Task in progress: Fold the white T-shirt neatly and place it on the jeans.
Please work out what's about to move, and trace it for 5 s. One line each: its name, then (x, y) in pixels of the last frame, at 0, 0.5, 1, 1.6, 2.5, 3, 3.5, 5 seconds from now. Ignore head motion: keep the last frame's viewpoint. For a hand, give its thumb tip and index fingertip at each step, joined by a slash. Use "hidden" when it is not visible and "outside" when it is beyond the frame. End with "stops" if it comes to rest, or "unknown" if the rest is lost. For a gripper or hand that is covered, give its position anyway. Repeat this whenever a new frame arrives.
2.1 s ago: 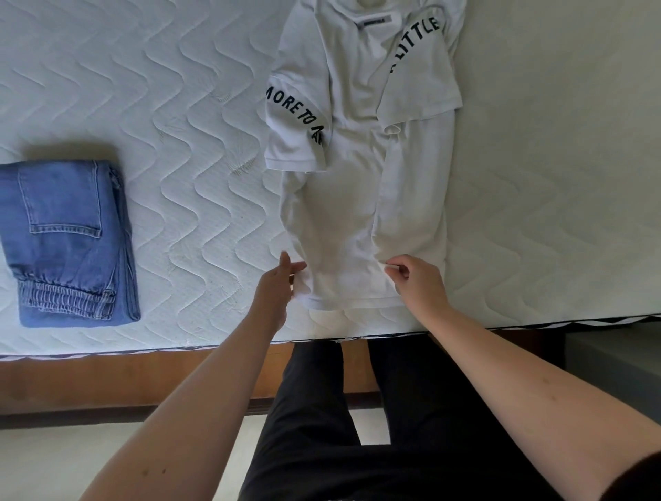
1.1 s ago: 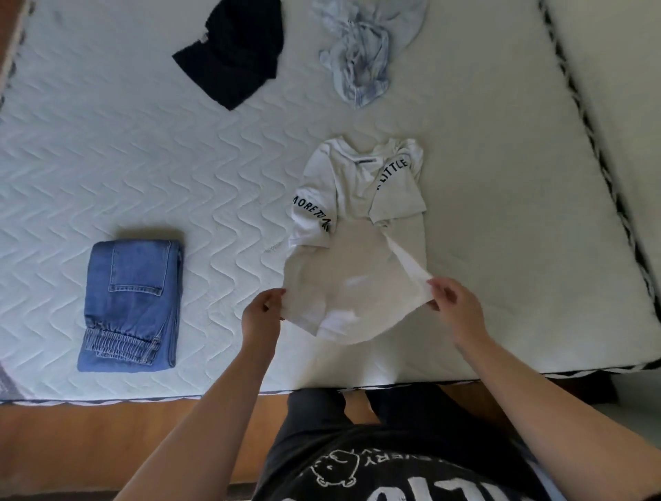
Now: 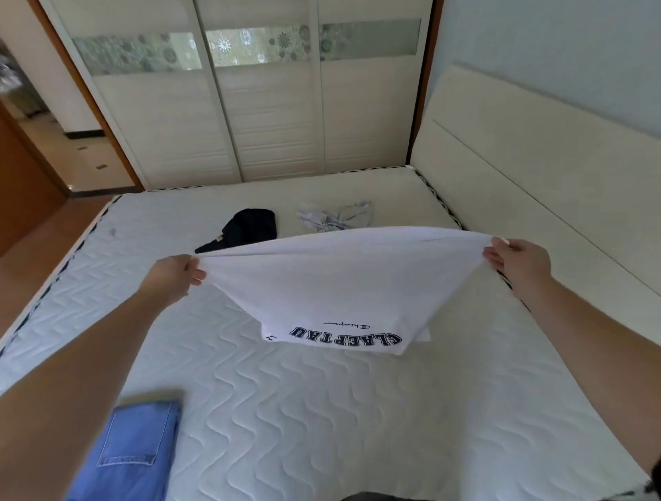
white T-shirt with black lettering: (346, 289) (351, 312) (346, 274) (332, 184) (351, 360) (352, 383) stops
left hand: (193, 260)/(199, 270) (209, 271)/(217, 270) (223, 211)/(223, 207) (199, 140)/(201, 143) (252, 491)/(250, 497) outside outside (299, 376)/(293, 360)
right hand: (493, 241)/(492, 246) (498, 243)/(496, 257) (460, 198)/(463, 196) (472, 136)/(472, 137) (481, 452)/(485, 459) (492, 494)/(501, 500) outside (318, 355)/(318, 339)

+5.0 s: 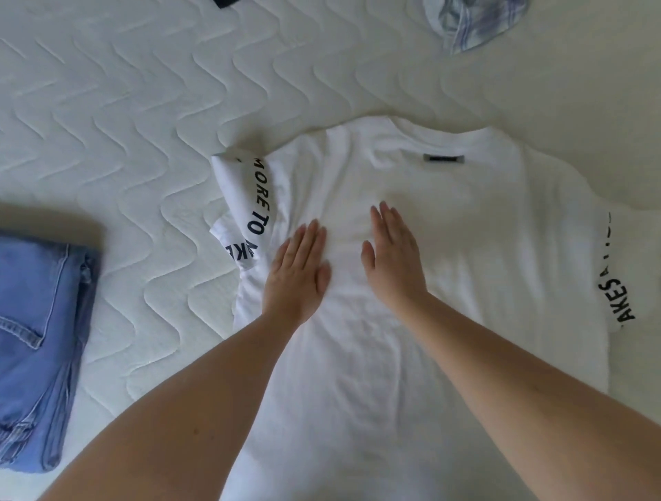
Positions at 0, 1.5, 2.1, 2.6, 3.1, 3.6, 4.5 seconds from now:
white T-shirt with black lettering: (429, 331) (392, 283) (363, 278) (347, 278) (348, 289) (363, 295) (358, 294)
left hand: (322, 263)/(316, 229) (245, 197)/(246, 173) (213, 219)/(216, 205) (158, 214)/(141, 207) (194, 249)/(178, 237) (201, 239)/(210, 259) (197, 251)/(205, 254)
right hand: (369, 240)/(378, 207) (340, 195)/(340, 156) (339, 196)/(337, 158) stops

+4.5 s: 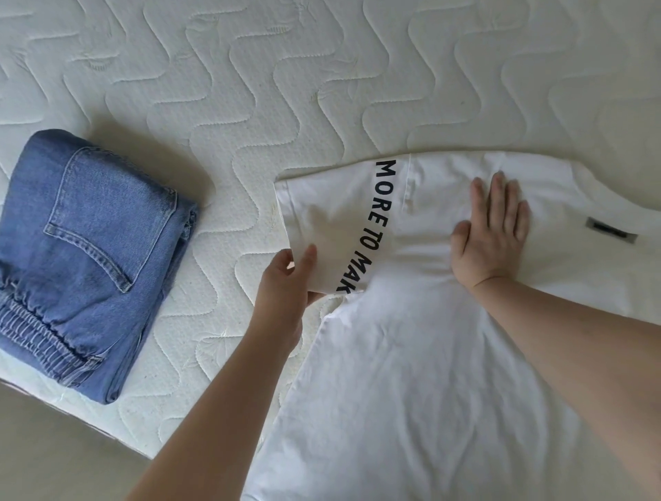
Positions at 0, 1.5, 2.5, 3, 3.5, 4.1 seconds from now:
white T-shirt with black lettering: (506, 387) (523, 391) (505, 376) stops
left hand: (311, 249)/(313, 251) (348, 307)/(352, 295) (427, 205)/(440, 165) (426, 215)/(446, 174) (428, 218)/(451, 180) (541, 300)/(567, 261)
right hand: (469, 224)/(484, 181) (466, 225)/(484, 182) (468, 219)/(494, 183) (534, 206)/(561, 171) (518, 263)/(548, 228) (607, 305)/(633, 269)

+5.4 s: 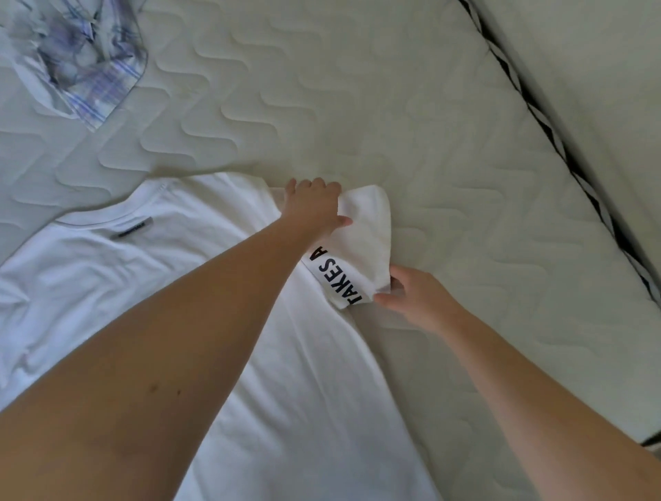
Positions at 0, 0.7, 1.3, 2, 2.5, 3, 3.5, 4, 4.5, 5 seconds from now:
white T-shirt with black lettering: (201, 382) (206, 373) (200, 370) (200, 374) (200, 377) (201, 375) (208, 372) (207, 363) (207, 361) (204, 366)
left hand: (347, 215)/(332, 189) (325, 189)/(328, 168) (278, 170)/(285, 154) (314, 313)/(326, 297) (313, 302)/(326, 296) (299, 288)/(295, 254) (300, 193)/(306, 176) (313, 175)/(302, 181) (313, 171)/(316, 165) (299, 180)/(310, 162)
right hand: (375, 297)/(375, 284) (388, 220)/(406, 189) (408, 204)/(406, 180) (355, 310)/(353, 285) (350, 306)/(338, 297) (343, 301)/(348, 325) (381, 235)/(393, 223) (393, 224)/(408, 218) (332, 292)/(342, 284) (355, 261)/(372, 245)

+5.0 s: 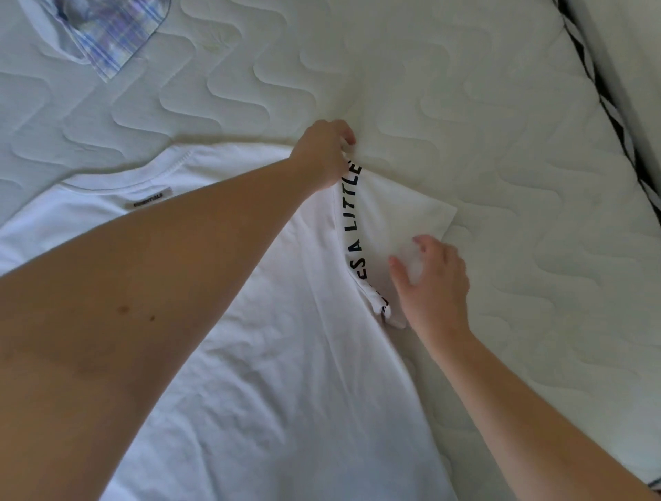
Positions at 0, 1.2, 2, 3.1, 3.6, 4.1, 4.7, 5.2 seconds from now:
white T-shirt with black lettering: (222, 356) (184, 384) (185, 378) (166, 410) (168, 422) (166, 435) (164, 460) (158, 490)
left hand: (339, 160)/(352, 141) (248, 165)/(245, 163) (214, 219)/(211, 202) (349, 414)/(342, 404) (326, 484)/(307, 463) outside outside outside
right hand: (395, 258)/(414, 241) (202, 295)/(255, 313) (278, 341)/(283, 306) outside/(373, 466) outside outside outside outside

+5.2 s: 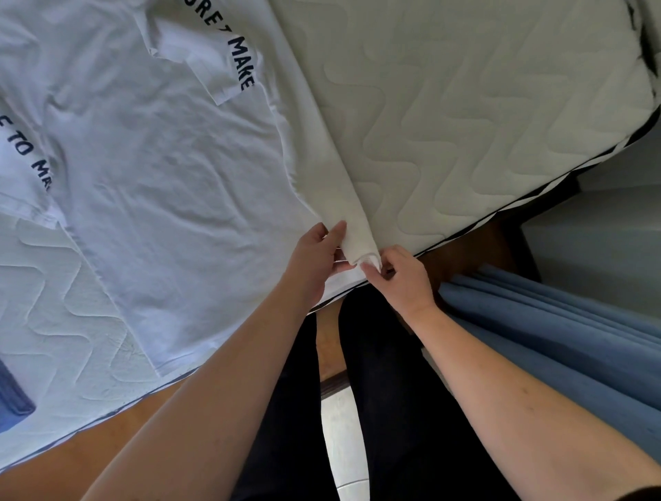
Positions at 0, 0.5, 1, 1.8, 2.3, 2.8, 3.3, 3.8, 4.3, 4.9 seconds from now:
white T-shirt with black lettering: (191, 145) (193, 143) (192, 143) (190, 147) (175, 147) (178, 130) (178, 128) (177, 131) (180, 132) (188, 145)
left hand: (343, 224)/(350, 228) (356, 223)/(350, 223) (336, 272)/(330, 274) (313, 235)/(307, 248) (250, 156)/(255, 152) (287, 120)/(281, 122) (265, 104)/(262, 110) (247, 91)/(223, 81) (183, 60)/(190, 61) (179, 36)/(157, 20)
right hand: (364, 264)/(378, 270) (385, 252)/(374, 259) (387, 267)/(389, 257) (382, 254)/(386, 244) (326, 183)/(318, 170) (308, 118)/(317, 110) (300, 99)/(311, 93) (296, 80)/(304, 67) (278, 57)/(292, 48) (248, 16)/outside

